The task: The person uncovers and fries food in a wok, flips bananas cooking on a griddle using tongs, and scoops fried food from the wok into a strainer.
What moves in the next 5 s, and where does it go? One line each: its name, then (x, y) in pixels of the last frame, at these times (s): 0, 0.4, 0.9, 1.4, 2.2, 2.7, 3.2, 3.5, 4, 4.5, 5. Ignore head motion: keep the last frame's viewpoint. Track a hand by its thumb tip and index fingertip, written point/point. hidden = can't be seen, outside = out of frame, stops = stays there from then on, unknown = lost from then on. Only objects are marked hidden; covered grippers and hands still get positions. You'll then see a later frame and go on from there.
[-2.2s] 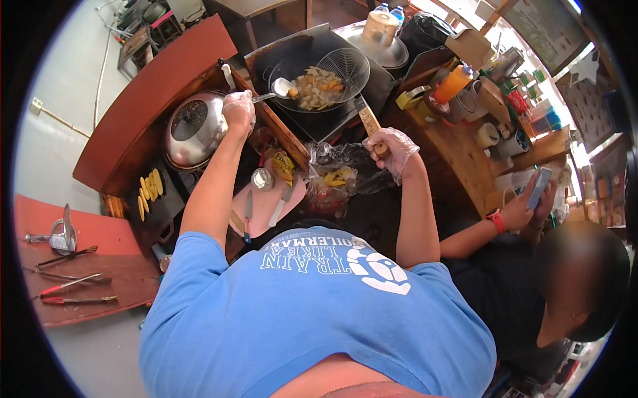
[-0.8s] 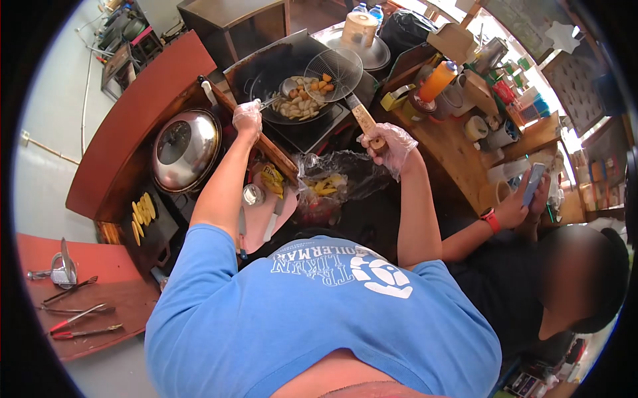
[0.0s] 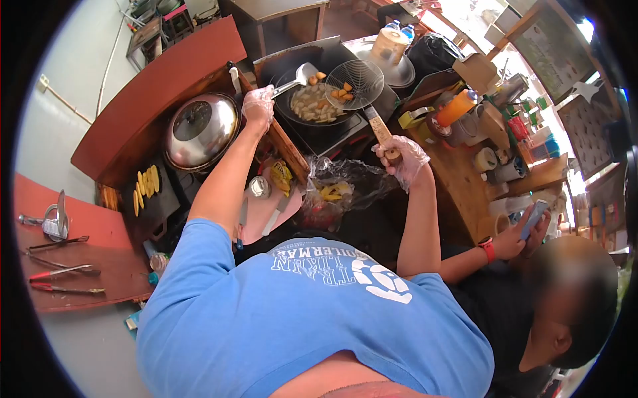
metal spatula with pink handle: (293, 83) (306, 78) (303, 99) (313, 104) (303, 111) (284, 98) (297, 87) (297, 96) (293, 99) (303, 91) (285, 103)
wire strainer with wooden handle: (360, 94) (350, 102) (359, 88) (367, 88) (370, 91) (360, 98) (352, 101) (360, 95) (362, 92) (341, 99) (351, 86)
batch of orange fried balls: (343, 93) (334, 101) (344, 86) (352, 85) (354, 88) (345, 96) (336, 99) (345, 93) (345, 90) (324, 96) (336, 83)
left hand: (272, 87)/(276, 95) (287, 102)/(287, 96) (287, 114)/(288, 108) (296, 116)/(299, 110) (279, 105)/(278, 113) (261, 96)/(264, 106) (284, 102)/(285, 95) (286, 107)/(285, 101) (269, 93)/(271, 98) (288, 104)/(289, 99) (273, 99)/(269, 100)
right hand: (386, 145)/(384, 147) (377, 138)/(372, 141) (387, 128)/(383, 129) (390, 128)/(385, 129) (391, 134)/(386, 137) (381, 141)/(378, 144) (379, 141)/(375, 143) (387, 140)/(381, 144) (392, 141)/(384, 145) (376, 135)/(368, 138) (381, 121)/(373, 125)

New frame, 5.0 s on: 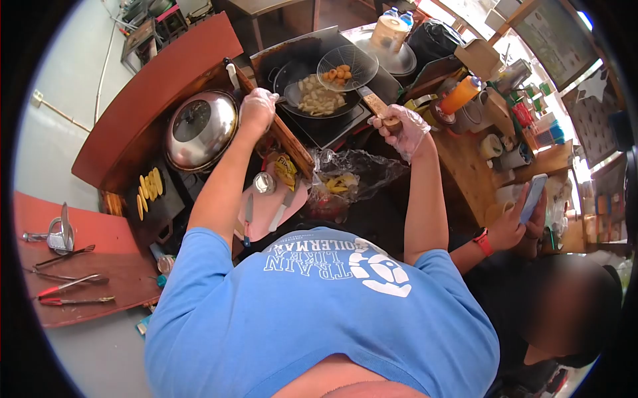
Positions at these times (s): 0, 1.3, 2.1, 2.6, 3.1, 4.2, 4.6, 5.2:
metal spatula with pink handle: (285, 98) (314, 92) (315, 77) (301, 110) (314, 89) (303, 88) (292, 73) (287, 96)
wire strainer with wooden handle: (353, 78) (359, 68) (350, 90) (356, 86) (355, 64) (359, 70) (345, 88) (356, 82)
batch of orange fried balls: (337, 75) (344, 64) (334, 88) (341, 84) (339, 61) (343, 67) (329, 87) (341, 78)
left hand: (272, 93)/(268, 95) (280, 94)/(284, 95) (282, 86)/(280, 82) (275, 112)/(269, 117) (295, 98)/(283, 108) (274, 93)/(282, 98) (276, 87)/(266, 96) (269, 93)/(265, 101)
right hand: (386, 112)/(377, 116) (397, 103)/(386, 109) (390, 124)/(382, 128) (392, 118)/(385, 120) (400, 100)/(389, 102) (401, 108)/(389, 114) (380, 119)/(375, 122) (387, 116)/(379, 120)

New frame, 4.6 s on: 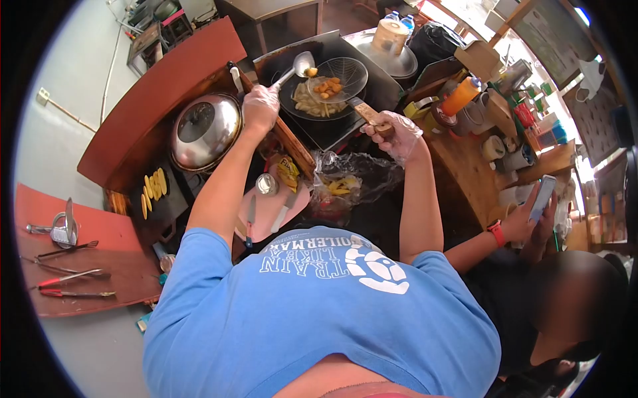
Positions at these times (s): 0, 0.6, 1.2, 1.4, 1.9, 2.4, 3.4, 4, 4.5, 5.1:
metal spatula with pink handle: (291, 74) (288, 97) (310, 94) (298, 92) (284, 106) (282, 112) hidden hidden hidden hidden
wire strainer with wooden handle: (344, 89) (354, 83) (358, 73) (358, 73) (348, 89) (336, 92) (348, 111) (345, 119) (350, 117) (350, 117)
domed steel wok lid: (206, 132) (206, 132) (206, 132) (206, 132) (206, 132) (207, 130) (329, 85) (321, 87) stops
steel tongs with red grips: (75, 286) (75, 286) (75, 286) (75, 286) (75, 286) (75, 286) (75, 286) (75, 286) (70, 254) (153, 244)
batch of orange fried balls: (328, 88) (339, 79) (342, 69) (340, 70) (328, 88) (313, 90) hidden hidden hidden hidden
left hand: (277, 89)/(267, 97) (271, 95)/(267, 104) (297, 105)/(287, 105) (286, 102)/(281, 107) (278, 95)/(268, 107) (197, 114)/(196, 112) (327, 66)/(324, 66) (81, 227)/(78, 226) (57, 297)/(58, 295) (143, 279)/(140, 274)
right hand: (378, 118)/(374, 121) (385, 115)/(377, 119) (399, 108)/(389, 110) (398, 108)/(387, 110) (381, 118)/(371, 124) (372, 131)/(358, 137) (370, 142)/(360, 145) (374, 134)/(356, 144) (343, 180)/(338, 189) (321, 231)/(326, 237)

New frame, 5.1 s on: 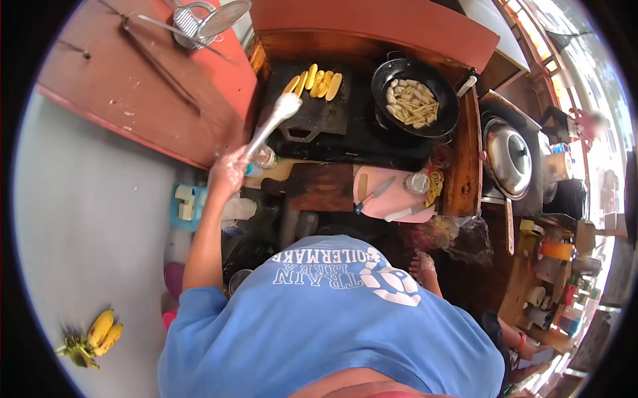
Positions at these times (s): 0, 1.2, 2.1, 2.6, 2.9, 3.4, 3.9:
steel tongs with red grips: (267, 127) (267, 123) (288, 93) (287, 142) (310, 104) (289, 142) (314, 99)
left hand: (245, 159)/(244, 150) (247, 150)/(247, 140) (279, 113)/(276, 110) (271, 162)/(267, 168) (303, 121)/(301, 128) (278, 162)/(271, 164) (308, 123)/(304, 123)
right hand: (419, 252)/(414, 258) (404, 270)/(402, 273) (395, 290)/(394, 292) (411, 271)/(408, 273) (408, 284)/(406, 285) (414, 282)/(413, 283) (420, 285)/(419, 286)

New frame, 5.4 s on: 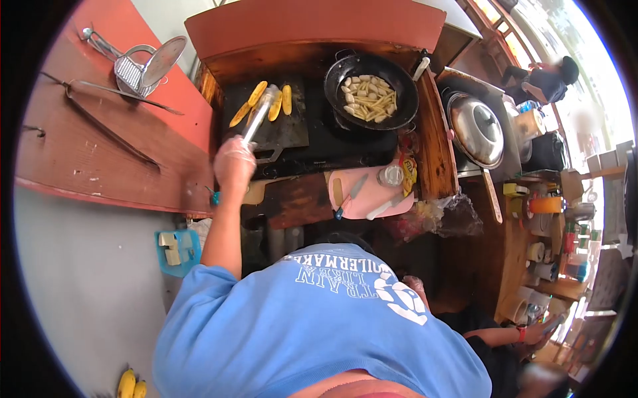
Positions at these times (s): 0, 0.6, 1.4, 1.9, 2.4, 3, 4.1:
steel tongs with red grips: (256, 119) (247, 105) (234, 104) (250, 105) (226, 129) (247, 151) (258, 121)
left hand: (249, 143)/(242, 147) (226, 122)/(225, 114) (218, 123)/(213, 118) (235, 128)/(232, 123) (219, 155)/(217, 154) (239, 173)/(241, 178) (221, 158)/(223, 149)
right hand: (405, 277)/(403, 278) (406, 282)/(406, 283) (398, 277)/(398, 278) (397, 277)/(397, 278) (397, 263)/(396, 263) (405, 261)/(404, 263) (395, 260)/(394, 261)

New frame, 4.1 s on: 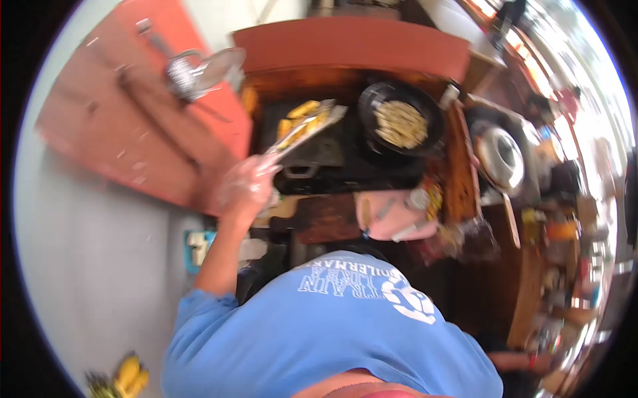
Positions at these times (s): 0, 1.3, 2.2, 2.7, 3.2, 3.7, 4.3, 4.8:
domed steel wok lid: (500, 158) (500, 158) (505, 162) (517, 112) (390, 117) (412, 121) (403, 120) (403, 120)
steel tongs with red grips: (299, 137) (163, 151) stops
plastic jar with purple lid: hidden hidden hidden hidden hidden hidden (234, 343) (211, 335)
left hand: (268, 166)/(270, 158) (312, 141)/(331, 130) (516, 151)/(513, 146) (524, 101)/(519, 87) (386, 99)/(390, 95) (419, 103)/(414, 96) (368, 263)/(358, 261) (206, 320)/(186, 328)
right hand: (415, 281)/(414, 282) (424, 289)/(424, 291) (499, 258)/(494, 260) (513, 240)/(508, 241) (511, 241)/(504, 242) (499, 236)/(498, 238) (481, 218)/(485, 217) (458, 255)/(459, 255)

